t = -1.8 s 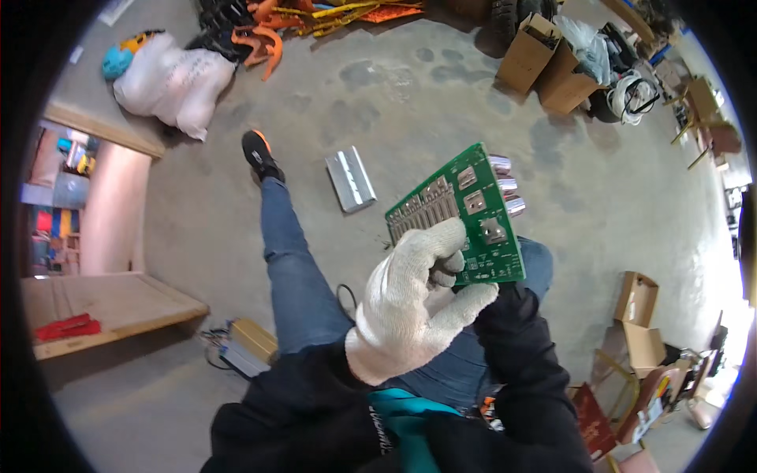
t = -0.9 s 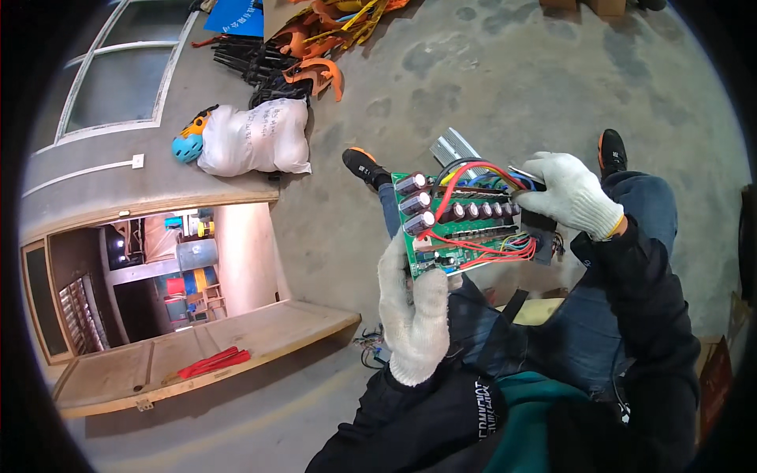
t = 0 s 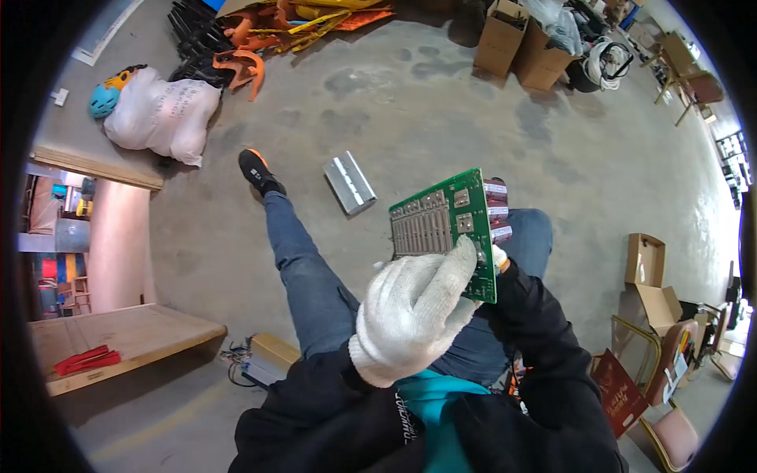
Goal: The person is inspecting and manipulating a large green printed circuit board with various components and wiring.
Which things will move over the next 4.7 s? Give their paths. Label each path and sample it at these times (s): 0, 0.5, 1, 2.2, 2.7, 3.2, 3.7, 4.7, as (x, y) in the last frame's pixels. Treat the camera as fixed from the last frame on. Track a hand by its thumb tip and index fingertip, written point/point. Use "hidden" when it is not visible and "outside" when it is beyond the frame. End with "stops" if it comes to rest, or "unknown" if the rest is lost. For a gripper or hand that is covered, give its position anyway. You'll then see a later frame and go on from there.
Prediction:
green circuit board with capacitors and wires: (442, 225) (455, 255) (463, 257) (418, 244) (411, 240) (411, 239) (409, 239) (401, 232)
left hand: (464, 293)/(474, 240) (477, 315)/(502, 273) (495, 313)/(514, 270) (431, 297)/(423, 241) (424, 294)/(410, 236) (421, 291)/(406, 235) (420, 289)/(402, 233) (411, 283)/(385, 228)
right hand: (423, 231)/(421, 223) (442, 277)/(435, 275) (452, 266)/(439, 273) (406, 237)/(409, 225) (403, 238)/(411, 225) (402, 239)/(411, 226) (401, 238)/(409, 225) (400, 239)/(411, 232)

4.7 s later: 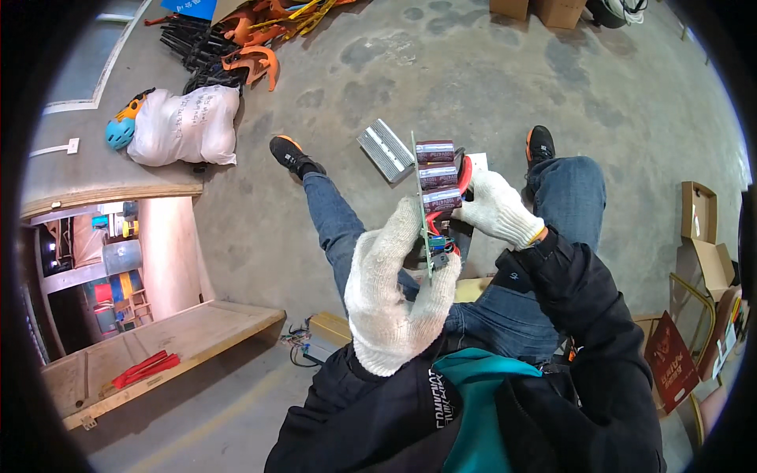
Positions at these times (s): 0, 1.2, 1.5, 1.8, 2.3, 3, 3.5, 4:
green circuit board with capacitors and wires: (435, 200) (411, 194) (405, 194) (398, 195) (402, 192) (407, 196) stops
left hand: (446, 258)/(406, 201) (408, 243)/(361, 194) (397, 236)/(351, 189) (381, 228)/(339, 184) (379, 195)/(349, 177) (387, 192)/(359, 177) stops
right hand: (439, 205)/(451, 196) (448, 201)/(454, 191) (450, 200)/(455, 189) (451, 197)/(457, 185) (461, 189)/(467, 177) stops

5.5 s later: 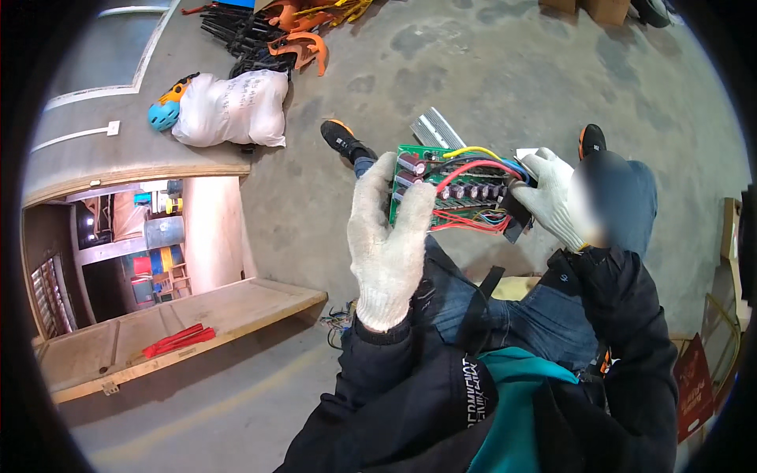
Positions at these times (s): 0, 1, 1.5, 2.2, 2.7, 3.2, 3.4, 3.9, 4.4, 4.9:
green circuit board with capacitors and wires: (457, 189) (457, 194) (457, 194) (458, 193) (449, 197) (453, 187) (474, 191) (534, 199) (546, 206) (548, 206)
left hand: (419, 187)/(397, 156) (418, 180)/(402, 164) (421, 180)/(400, 164) (435, 199)/(395, 162) (409, 215)/(380, 168) (422, 218)/(404, 184) (462, 230)/(437, 192) (526, 269)/(532, 220) (550, 280)/(544, 235) (555, 277)/(546, 223)

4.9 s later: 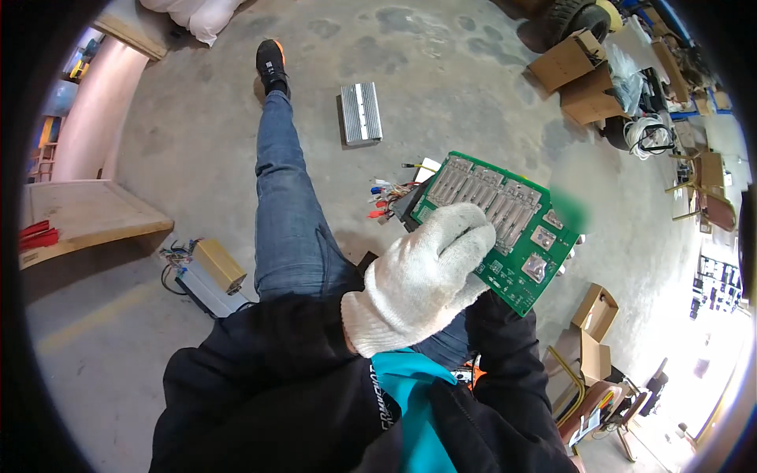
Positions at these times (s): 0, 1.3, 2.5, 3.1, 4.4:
green circuit board with capacitors and wires: (497, 220) (414, 155) (404, 166) (410, 170) (502, 221)
left hand: (471, 282)/(495, 233) (415, 196)/(417, 150) (392, 201)/(387, 164) (399, 209)/(398, 154) (467, 277)/(483, 212)

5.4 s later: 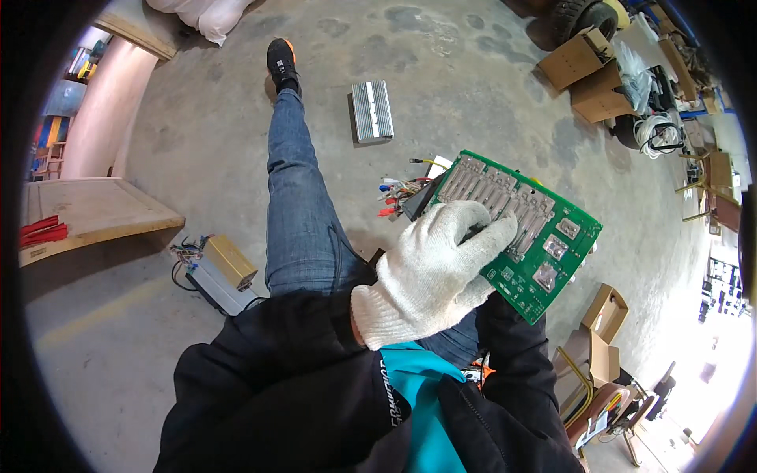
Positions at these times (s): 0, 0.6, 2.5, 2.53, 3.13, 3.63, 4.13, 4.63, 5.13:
green circuit board with capacitors and wires: (518, 225) (520, 223) (515, 221) (516, 221) (514, 220) (510, 220) (508, 216) (505, 216) (493, 207)
left hand: (475, 281)/(514, 221) (473, 274)/(490, 205) (452, 253)/(449, 181) (453, 252)/(450, 181) (457, 253)/(466, 183) (459, 263)/(479, 197) (459, 265)/(494, 204) (463, 265)/(501, 208) (453, 237)/(487, 188)
right hand: (504, 206)/(481, 206) (501, 203)/(479, 204) (511, 205)/(488, 209) (511, 205)/(488, 210) (513, 207)/(490, 212) (521, 217)/(500, 222) (523, 214)/(502, 220) (525, 214)/(505, 221) (514, 182)/(491, 186)

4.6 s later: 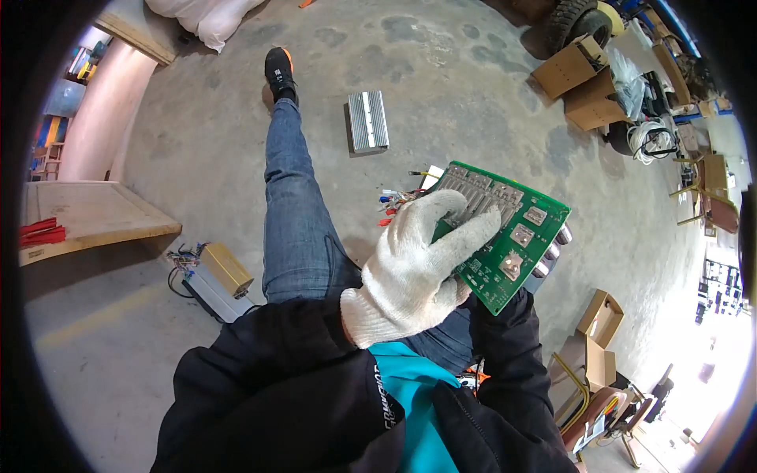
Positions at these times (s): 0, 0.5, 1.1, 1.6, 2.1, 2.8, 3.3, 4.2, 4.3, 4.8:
green circuit board with capacitors and wires: (498, 225) (486, 216) (397, 172) (386, 171) (381, 169) (380, 166) (381, 164) (386, 167) (387, 167) (412, 174)
left hand: (456, 274)/(493, 218) (446, 247)/(479, 199) (381, 186)/(383, 155) (389, 172)/(377, 147) (408, 192)/(387, 163) (392, 188)/(384, 178) (396, 185)/(386, 172) (379, 179)/(368, 154) (373, 173)/(364, 151) (401, 185)/(385, 140)
right hand: (518, 222)/(498, 230) (507, 191)/(484, 196) (442, 196)/(447, 193) (435, 193)/(441, 190) (432, 191)/(436, 186) (433, 191)/(438, 183) (435, 192)/(440, 186) (440, 193)/(444, 185) stops

